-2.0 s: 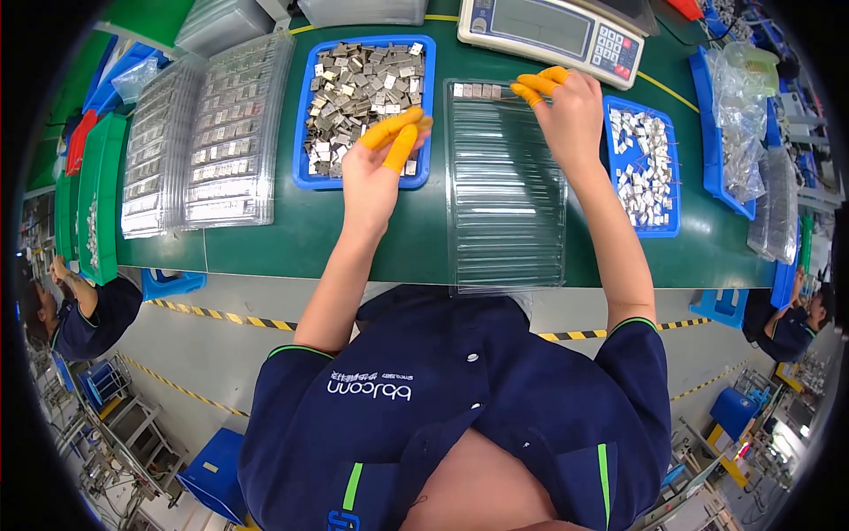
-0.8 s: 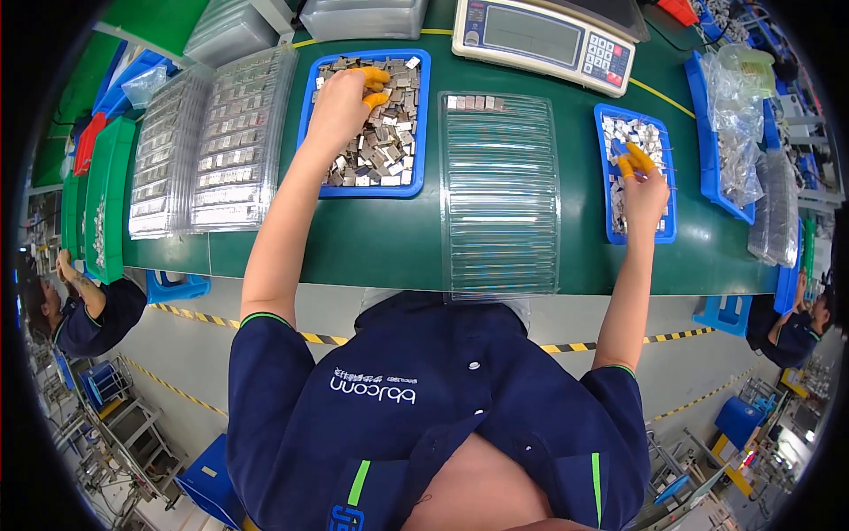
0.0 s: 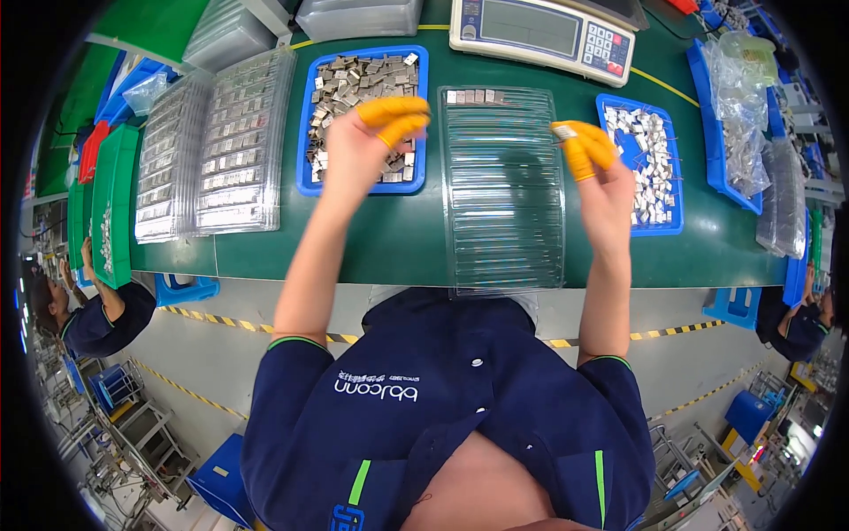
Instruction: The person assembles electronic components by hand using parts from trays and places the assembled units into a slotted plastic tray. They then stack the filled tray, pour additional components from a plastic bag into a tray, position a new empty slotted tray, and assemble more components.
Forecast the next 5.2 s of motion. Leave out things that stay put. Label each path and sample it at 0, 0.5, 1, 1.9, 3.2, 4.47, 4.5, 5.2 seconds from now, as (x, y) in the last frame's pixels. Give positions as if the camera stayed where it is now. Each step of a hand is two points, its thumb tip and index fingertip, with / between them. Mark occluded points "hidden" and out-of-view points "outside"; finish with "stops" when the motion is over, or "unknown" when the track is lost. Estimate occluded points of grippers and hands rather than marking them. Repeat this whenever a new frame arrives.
metal connector shell: hidden (457, 146) (479, 164) (507, 97) stops
white connector insert: (564, 131) (473, 154) hidden hidden hidden hidden hidden hidden
metal connector shell: hidden hidden hidden hidden hidden (489, 155) (490, 154) (494, 178)
left hand: (414, 123)/(420, 109) (450, 162)/(447, 138) (462, 169)/(460, 150) (388, 148)/(388, 127) (407, 102)/(403, 87) (481, 167)/(477, 151) (482, 168)/(477, 151) (482, 186)/(478, 165)
right hand: (565, 151)/(563, 134) (486, 173)/(485, 157) (493, 181)/(495, 166) (523, 109)/(524, 100) (640, 162)/(649, 153) (514, 158)/(517, 140) (513, 158)/(517, 141) (507, 183)/(497, 168)

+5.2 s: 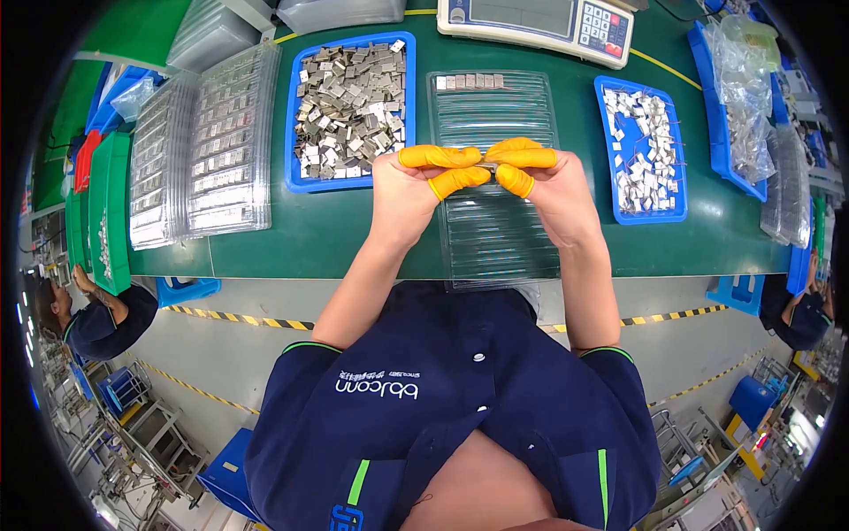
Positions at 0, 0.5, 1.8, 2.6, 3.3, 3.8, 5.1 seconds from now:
metal connector shell: (487, 167) (506, 77) stops
metal connector shell: hidden hidden (390, 38) (453, 128) (528, 144) (504, 135) (496, 142)
white connector insert: hidden hidden hidden hidden (543, 148) (525, 132) hidden
left hand: (474, 176)/(470, 154) (419, 136)/(414, 117) (387, 46)/(374, 39) (436, 130)/(441, 116) (504, 147)/(511, 126) (494, 150)/(491, 126) (477, 146)/(479, 127)
right hand: (501, 172)/(490, 156) (530, 84)/(529, 72) (630, 165)/(635, 152) (644, 159)/(649, 146) (539, 161)/(546, 131) (535, 146)/(542, 120) (505, 162)/(508, 141)

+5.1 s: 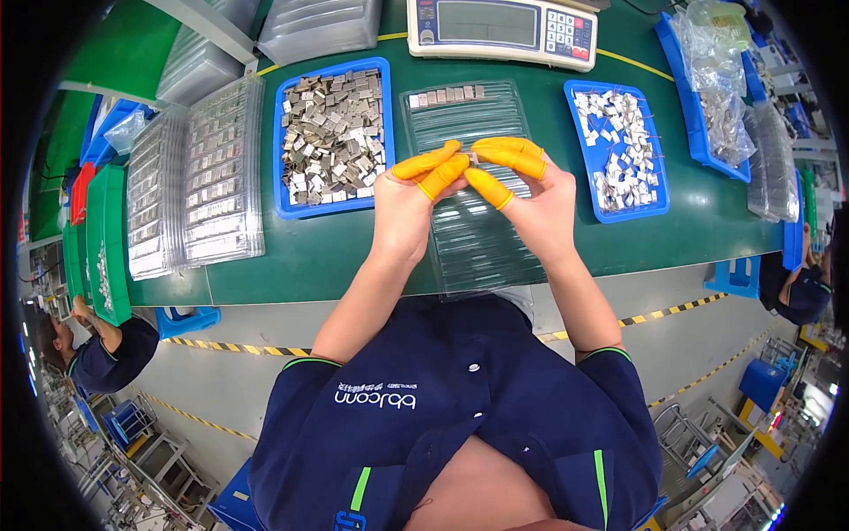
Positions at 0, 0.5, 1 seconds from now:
metal connector shell: (471, 157) (489, 92) (487, 95)
left hand: (453, 162)/(454, 144) (485, 239)/(459, 178) (476, 238)/(453, 180)
right hand: (480, 175)/(481, 155) (509, 99)/(505, 90) (506, 102)/(490, 85)

